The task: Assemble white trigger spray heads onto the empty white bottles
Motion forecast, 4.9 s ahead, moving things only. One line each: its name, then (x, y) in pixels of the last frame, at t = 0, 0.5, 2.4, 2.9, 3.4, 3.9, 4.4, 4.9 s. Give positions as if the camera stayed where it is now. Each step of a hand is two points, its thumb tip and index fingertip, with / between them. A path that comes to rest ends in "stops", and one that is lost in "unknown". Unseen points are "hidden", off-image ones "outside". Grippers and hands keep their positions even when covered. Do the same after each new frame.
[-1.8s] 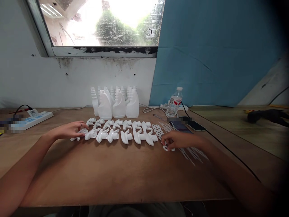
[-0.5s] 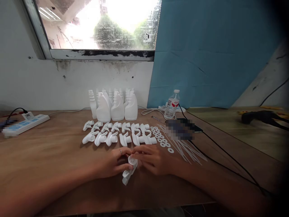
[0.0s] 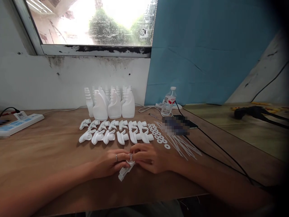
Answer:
thin translucent dip tube: hidden hidden hidden (164, 120) (166, 128) (170, 134) (165, 131) (166, 134)
left hand: (127, 165)/(132, 162) (128, 165)/(131, 163) (131, 169)/(134, 157) (132, 172)/(135, 159) stops

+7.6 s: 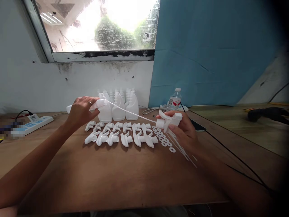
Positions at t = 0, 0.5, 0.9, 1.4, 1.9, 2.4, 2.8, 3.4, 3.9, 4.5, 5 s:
white trigger spray head: (169, 121) (174, 113) (170, 77) (134, 106) (136, 106) (136, 106) (136, 107) (136, 108) (136, 108) (138, 108) (143, 101)
empty white plastic bottle: (86, 107) (92, 114) (115, 134) (135, 144) (134, 145) (134, 146) (135, 147) (135, 147) (135, 146) (136, 147) (135, 138)
thin translucent dip tube: (131, 113) (137, 112) (147, 106) hidden hidden hidden hidden hidden hidden hidden hidden
left hand: (97, 108)/(99, 101) (103, 115)/(107, 107) (127, 132)/(130, 121) (138, 139)/(140, 132) (137, 97)/(137, 93) (137, 101)/(134, 103) (137, 103)/(131, 105) (137, 104)/(131, 107) (137, 104)/(131, 107) (137, 104)/(133, 105) (129, 134)/(130, 116)
right hand: (169, 125)/(166, 115) (173, 115)/(171, 106) (172, 81)/(164, 74) (134, 106)/(133, 106) (136, 103)/(134, 107) (137, 113)/(130, 116) (134, 119)/(131, 116) (132, 119)/(130, 118) (135, 117)/(129, 119) (132, 127)/(125, 125) (135, 115)/(126, 109)

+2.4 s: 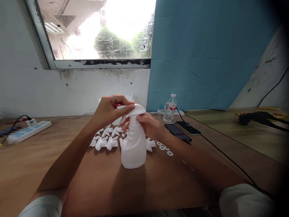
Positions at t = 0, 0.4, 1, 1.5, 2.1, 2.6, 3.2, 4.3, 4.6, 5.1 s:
white trigger spray head: (135, 112) (135, 112) (135, 113) (135, 113) (136, 113) (141, 107) (47, 91) (42, 99) stops
empty white plastic bottle: (134, 148) (134, 149) (134, 149) (134, 148) (135, 149) (134, 141) (56, 112) (52, 118) stops
left hand: (135, 107)/(133, 109) (135, 108)/(130, 111) (135, 109)/(130, 112) (135, 109)/(130, 112) (135, 110)/(132, 111) (129, 137)/(129, 121) (63, 118)/(51, 116) (59, 128)/(52, 131) (76, 131)/(75, 126) (89, 134)/(90, 132)
right hand: (136, 118)/(129, 121) (133, 123)/(130, 121) (131, 124)/(129, 122) (134, 122)/(129, 123) (132, 131)/(125, 129) (134, 120)/(126, 114) (128, 152)/(116, 141) (156, 127)/(152, 126) (161, 125)/(157, 125) (160, 128)/(157, 130)

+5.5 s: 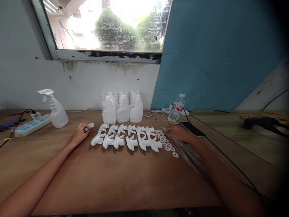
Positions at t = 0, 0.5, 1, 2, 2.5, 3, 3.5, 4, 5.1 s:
white trigger spray head: (89, 127) (115, 139) (120, 146) (131, 160) stops
small white ring gasket: (175, 155) (173, 161) (138, 153) (133, 155) hidden hidden hidden hidden hidden
left hand: (91, 131)/(88, 131) (111, 141)/(108, 142) unknown
right hand: (168, 134)/(166, 136) (174, 163)/(169, 162) (144, 154)/(142, 158) (137, 161)/(135, 162) (136, 166)/(129, 157) (172, 138)/(175, 140) (180, 140)/(181, 142) unknown

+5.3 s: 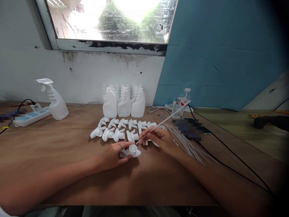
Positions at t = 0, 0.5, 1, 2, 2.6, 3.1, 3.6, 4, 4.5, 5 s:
white trigger spray head: (131, 151) (131, 151) (131, 152) (131, 151) (159, 144) (219, 137) (257, 143) (251, 146) (163, 94) (134, 104)
empty white plastic bottle: (110, 104) (110, 104) (110, 104) (110, 104) (110, 104) (110, 103) (108, 105) (104, 104) (126, 138) (132, 141)
thin translucent dip tube: (163, 122) (155, 122) (149, 119) (144, 117) (174, 98) (169, 109) (169, 114) (167, 119) (151, 112) hidden
left hand: (130, 157)/(135, 145) (130, 156)/(136, 144) (131, 156)/(136, 143) (130, 154)/(135, 142) (139, 126)/(133, 110) (114, 96)/(109, 91) (123, 109)/(125, 99) (122, 110)/(124, 102) (141, 134)/(134, 119) (142, 133)/(133, 120)
right hand: (146, 134)/(142, 137) (139, 140)/(135, 143) (136, 143)/(138, 147) (135, 143)/(136, 146) (166, 151)/(160, 142) (206, 139)/(214, 128) (225, 141)/(221, 121) (220, 145)/(217, 132) (158, 110)/(157, 103) (132, 119)/(132, 113)

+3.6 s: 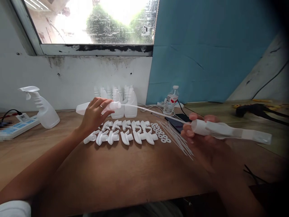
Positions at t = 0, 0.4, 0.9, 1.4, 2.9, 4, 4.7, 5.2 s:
white trigger spray head: (228, 131) (224, 135) (146, 95) (121, 105) (123, 108) (124, 106) (56, 84) (42, 92)
empty white plastic bottle: (97, 108) (94, 108) (117, 140) (124, 142) (124, 142) (124, 143) (69, 109) (55, 115)
thin translucent dip tube: (156, 113) (154, 117) (136, 112) hidden hidden hidden hidden hidden
left hand: (114, 111)/(114, 101) (113, 112)/(115, 104) (132, 135)/(125, 120) (132, 133)/(123, 121) (123, 104)/(126, 101) (111, 133)/(114, 122) (72, 115)/(65, 112) (62, 120)/(48, 122)
right hand: (205, 133)/(199, 115) (201, 137)/(197, 125) (142, 110)/(142, 103) (120, 120)/(120, 115) (122, 118)/(117, 119) (117, 123)/(116, 124) (143, 114)/(144, 103) (152, 114)/(154, 106)

